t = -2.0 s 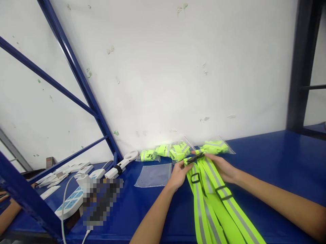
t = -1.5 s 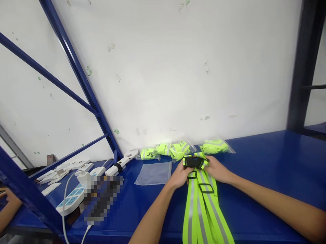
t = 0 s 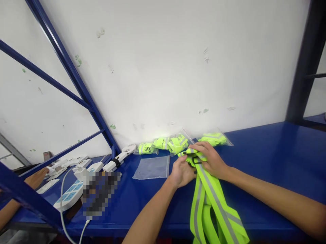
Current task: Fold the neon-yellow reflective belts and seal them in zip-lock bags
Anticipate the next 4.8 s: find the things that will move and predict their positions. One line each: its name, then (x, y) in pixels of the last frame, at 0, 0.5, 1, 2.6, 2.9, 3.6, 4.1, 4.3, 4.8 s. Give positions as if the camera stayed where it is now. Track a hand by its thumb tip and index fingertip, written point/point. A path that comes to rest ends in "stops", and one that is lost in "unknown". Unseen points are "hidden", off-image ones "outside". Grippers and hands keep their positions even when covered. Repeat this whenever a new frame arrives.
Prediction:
neon-yellow reflective belt: (210, 195) (207, 191) (198, 191) (197, 191) (193, 187) (214, 185) (201, 181) (201, 186) (197, 186)
left hand: (187, 156)/(200, 154) (192, 164)/(185, 146) (185, 162)/(190, 146) unknown
right hand: (202, 158)/(189, 149) (195, 155)/(195, 136) (194, 151)/(188, 149) (190, 157)/(186, 145) unknown

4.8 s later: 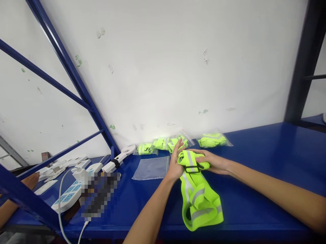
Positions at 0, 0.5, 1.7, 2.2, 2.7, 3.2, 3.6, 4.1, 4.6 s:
neon-yellow reflective belt: (197, 186) (197, 163) (191, 162) (194, 161) (192, 157) (198, 151) (191, 157) (183, 153) (192, 153)
left hand: (189, 158)/(185, 143) (187, 154)/(188, 145) (189, 156)/(192, 155) (195, 161)/(191, 147) (188, 160)/(183, 142) (195, 160)/(194, 147) (179, 148)/(182, 147) (172, 146)/(180, 143) (174, 163)/(172, 158)
right hand: (194, 159)/(185, 150) (199, 148)/(195, 134) (199, 162)/(189, 152) (196, 152)/(187, 150) (194, 161)/(189, 144) (195, 152)/(195, 142) (192, 161)/(188, 153) (179, 155)/(180, 147) (189, 149)/(190, 143)

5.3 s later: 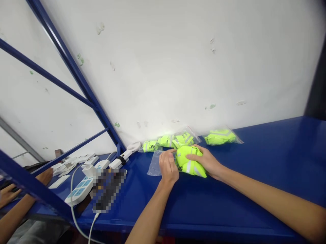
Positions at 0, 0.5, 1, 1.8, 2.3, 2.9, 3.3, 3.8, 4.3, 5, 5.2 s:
neon-yellow reflective belt: (191, 161) (192, 166) (194, 165) (195, 165) (197, 161) (195, 161) (194, 160) (196, 162) (199, 163) (196, 158) (194, 158)
clear zip-lock bag: (160, 163) (162, 161) (166, 161) (171, 151) (176, 147) (172, 148) (173, 147) (172, 151) (172, 155) (172, 146) (171, 146)
left hand: (172, 154)/(178, 151) (179, 156)/(185, 155) (179, 156)/(178, 156) (184, 160)/(183, 164) (189, 165)/(185, 170) (185, 167)/(184, 171) (187, 167)/(186, 171) (190, 174)/(188, 174) (194, 173)/(188, 174) (182, 163)/(182, 164) (183, 166)/(182, 165)
right hand: (186, 157)/(186, 151) (186, 162)/(185, 156) (188, 161)/(185, 156) (190, 159)/(188, 156) (192, 155)/(192, 150) (193, 152)/(186, 147) (193, 150)/(190, 149) (196, 164)/(190, 151) (199, 164)/(191, 151) (195, 158)/(192, 145) (194, 159)/(191, 147)

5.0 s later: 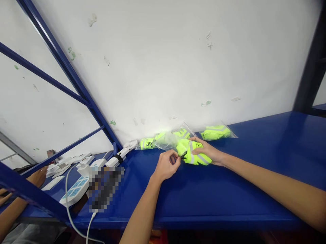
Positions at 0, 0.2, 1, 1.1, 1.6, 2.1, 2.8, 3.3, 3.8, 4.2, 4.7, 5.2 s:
neon-yellow reflective belt: (193, 152) (191, 152) (192, 148) (191, 148) (189, 148) (185, 146) (181, 150) (182, 147) (184, 149) (181, 148) (184, 147) (181, 146)
clear zip-lock bag: (169, 142) (168, 142) (169, 141) (169, 140) (169, 141) (173, 139) (175, 144) (178, 144) (183, 148) stops
left hand: (179, 158)/(179, 160) (180, 161)/(179, 161) (181, 156)/(180, 162) (180, 156)/(181, 162) (184, 159)/(183, 164) (181, 156)/(180, 162) (172, 153)/(172, 160) (174, 153)/(175, 159) (189, 161)/(189, 166) (179, 159)/(178, 163) (187, 161)/(185, 166) (181, 158)/(181, 164)
right hand: (192, 153)/(188, 141) (191, 154)/(188, 143) (192, 148)/(187, 137) (191, 148)/(188, 138) (191, 146)/(189, 139) (185, 150)/(187, 135) (186, 154)/(183, 143) (187, 153)/(189, 150) (193, 150)/(195, 150) (188, 152)/(190, 152) (193, 151)/(195, 152) (189, 157)/(193, 155)

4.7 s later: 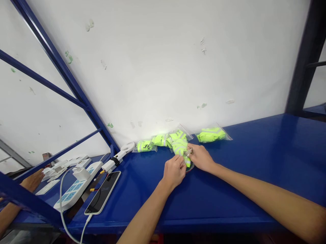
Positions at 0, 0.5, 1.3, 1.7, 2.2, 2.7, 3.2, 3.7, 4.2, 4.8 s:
neon-yellow reflective belt: (180, 149) (177, 149) (175, 154) (171, 169) (168, 166) (166, 163) (170, 162) stops
clear zip-lock bag: (180, 149) (177, 150) (176, 155) (172, 169) (169, 166) (167, 162) stops
left hand: (183, 164)/(180, 168) (177, 161)/(177, 166) (188, 174)/(183, 177) (177, 153)/(181, 146) (176, 151)/(174, 154) (171, 144)/(169, 149) (179, 144)/(178, 145) (177, 145)/(177, 145) stops
right hand: (189, 154)/(191, 155) (185, 160)/(189, 158) (186, 159)/(183, 160) (180, 160)/(174, 160) (184, 151)/(187, 159) (179, 161)/(175, 149) (180, 154)/(182, 163) (182, 153)/(185, 152) (181, 152)/(183, 159) (180, 152)/(180, 153)

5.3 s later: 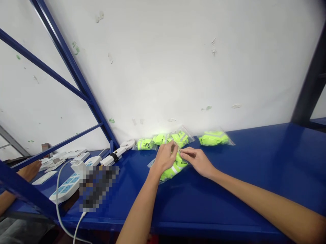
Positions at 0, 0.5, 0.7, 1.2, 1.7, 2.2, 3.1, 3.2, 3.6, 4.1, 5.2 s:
left hand: (177, 146)/(178, 150) (183, 151)/(184, 150) (182, 154)/(186, 148) (179, 149)/(181, 146) (180, 147)/(181, 150) (179, 147)/(180, 151) (181, 148)/(182, 151) (181, 148)/(182, 151) (182, 149)/(182, 152) (182, 148)/(182, 151) (184, 149)/(184, 154)
right hand: (182, 154)/(177, 152) (182, 155)/(181, 160) (183, 155)/(181, 158) (183, 154)/(183, 159) (183, 154)/(185, 160) (184, 154)/(184, 160) (185, 153)/(184, 156) stops

